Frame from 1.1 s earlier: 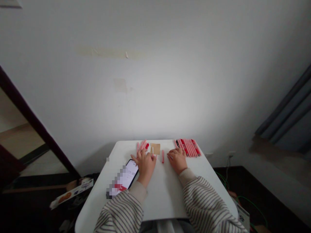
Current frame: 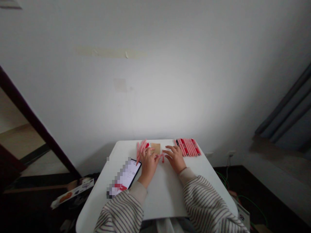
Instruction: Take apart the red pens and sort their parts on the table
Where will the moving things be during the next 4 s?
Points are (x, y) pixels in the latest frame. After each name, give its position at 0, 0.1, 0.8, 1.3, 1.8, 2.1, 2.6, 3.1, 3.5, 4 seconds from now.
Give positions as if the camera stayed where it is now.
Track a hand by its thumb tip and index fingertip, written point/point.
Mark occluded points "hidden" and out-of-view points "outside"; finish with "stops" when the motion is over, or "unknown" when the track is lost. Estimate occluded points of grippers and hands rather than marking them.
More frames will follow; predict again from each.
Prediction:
pink pen grip tube: (158, 157) (158, 157) (158, 155) (156, 155) (156, 153) (154, 152) hidden hidden hidden hidden
left hand: (160, 155)/(158, 156) (160, 156)/(158, 156) (160, 155)/(157, 154) (158, 154)/(155, 154) (157, 153)/(154, 153) (154, 152)/(151, 152) (148, 155)/(146, 153) (148, 155)/(146, 153) (153, 156)/(150, 153) (156, 156)/(156, 154)
right hand: (166, 155)/(163, 151) (166, 155)/(163, 152) (168, 154)/(166, 154) (170, 153)/(168, 152) (170, 153)/(169, 152) (171, 153)/(169, 152) (171, 153)/(170, 152) (171, 153)/(169, 152) (170, 153)/(169, 152) (168, 155)/(167, 154)

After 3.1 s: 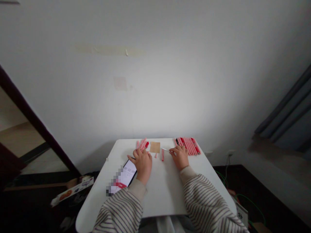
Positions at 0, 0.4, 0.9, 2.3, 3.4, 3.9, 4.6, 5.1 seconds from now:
white pen refill: (166, 150) (165, 151) (162, 153) (163, 152) (161, 154) (160, 154) (155, 148) (154, 150)
left hand: (148, 154)/(146, 152) (152, 155)/(150, 151) (156, 154)/(156, 152) (150, 156)/(150, 155) (156, 155)/(156, 153) (156, 155)/(156, 155) (150, 154)/(150, 152) (152, 158)/(150, 154)

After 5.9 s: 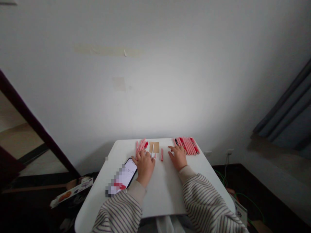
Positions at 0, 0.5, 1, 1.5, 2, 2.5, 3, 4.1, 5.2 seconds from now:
left hand: (152, 158)/(150, 156) (149, 162)/(147, 154) (148, 162)/(146, 157) (149, 162)/(147, 156) (150, 161)/(147, 154) (149, 162)/(147, 154) (151, 160)/(149, 153) (155, 155)/(156, 154) (157, 155)/(157, 154)
right hand: (170, 152)/(169, 147) (167, 154)/(166, 153) (168, 154)/(166, 153) (162, 154)/(160, 152) (161, 156)/(158, 155) (164, 153)/(161, 149) (166, 151)/(165, 151) (168, 152)/(165, 150) (164, 154)/(161, 153)

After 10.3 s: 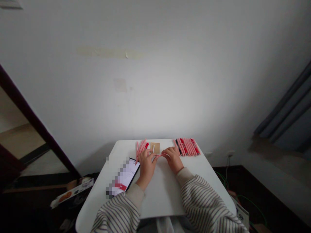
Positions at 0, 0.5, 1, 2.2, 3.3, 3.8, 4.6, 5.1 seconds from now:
white pen refill: (154, 150) (154, 150) (154, 150) (154, 150) (154, 151) (155, 152) (158, 155) (160, 155)
left hand: (158, 156)/(157, 155) (158, 156)/(157, 156) (156, 156)/(156, 154) (153, 158)/(152, 155) (152, 158)/(151, 156) (151, 157)/(152, 157) (155, 156)/(156, 156) (156, 156)/(156, 157)

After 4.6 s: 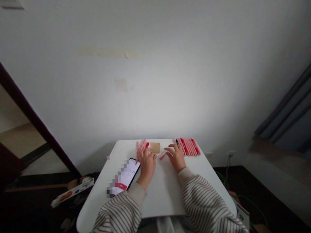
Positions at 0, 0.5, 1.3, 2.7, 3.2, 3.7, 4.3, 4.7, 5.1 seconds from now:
left hand: (155, 156)/(156, 156) (156, 155)/(157, 156) (151, 156)/(151, 154) (151, 155)/(152, 153) (151, 155)/(153, 154) (153, 155)/(155, 154) (153, 155)/(154, 153) (149, 154)/(149, 152) (148, 154)/(145, 153)

